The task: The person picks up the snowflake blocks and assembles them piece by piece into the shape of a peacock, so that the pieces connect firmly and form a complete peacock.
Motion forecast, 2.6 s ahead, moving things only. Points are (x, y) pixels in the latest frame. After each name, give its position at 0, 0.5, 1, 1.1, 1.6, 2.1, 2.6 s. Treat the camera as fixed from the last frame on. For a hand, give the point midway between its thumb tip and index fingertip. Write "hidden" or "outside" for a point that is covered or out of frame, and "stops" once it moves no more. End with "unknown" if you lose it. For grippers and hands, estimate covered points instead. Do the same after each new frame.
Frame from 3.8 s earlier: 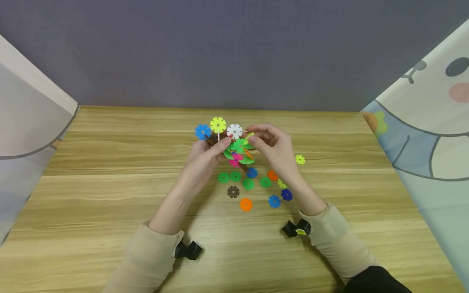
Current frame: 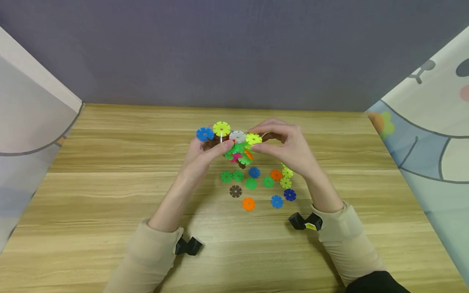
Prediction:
yellow snowflake block: (254, 139) (251, 141) (245, 143) (246, 143) (244, 143) (246, 146) (244, 143)
left hand: (230, 141) (231, 139) (227, 138) (227, 137) (227, 130) (231, 136) (228, 131)
right hand: (250, 141) (248, 143) (242, 145) (241, 145) (240, 145) (243, 149) (240, 143)

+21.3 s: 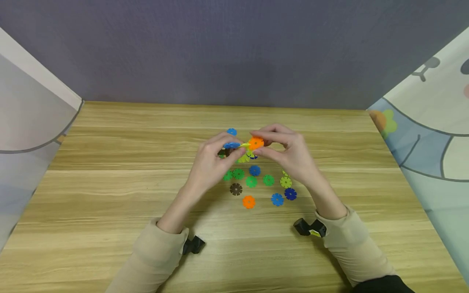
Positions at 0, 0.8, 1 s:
right hand: (253, 144) (248, 136) (251, 131)

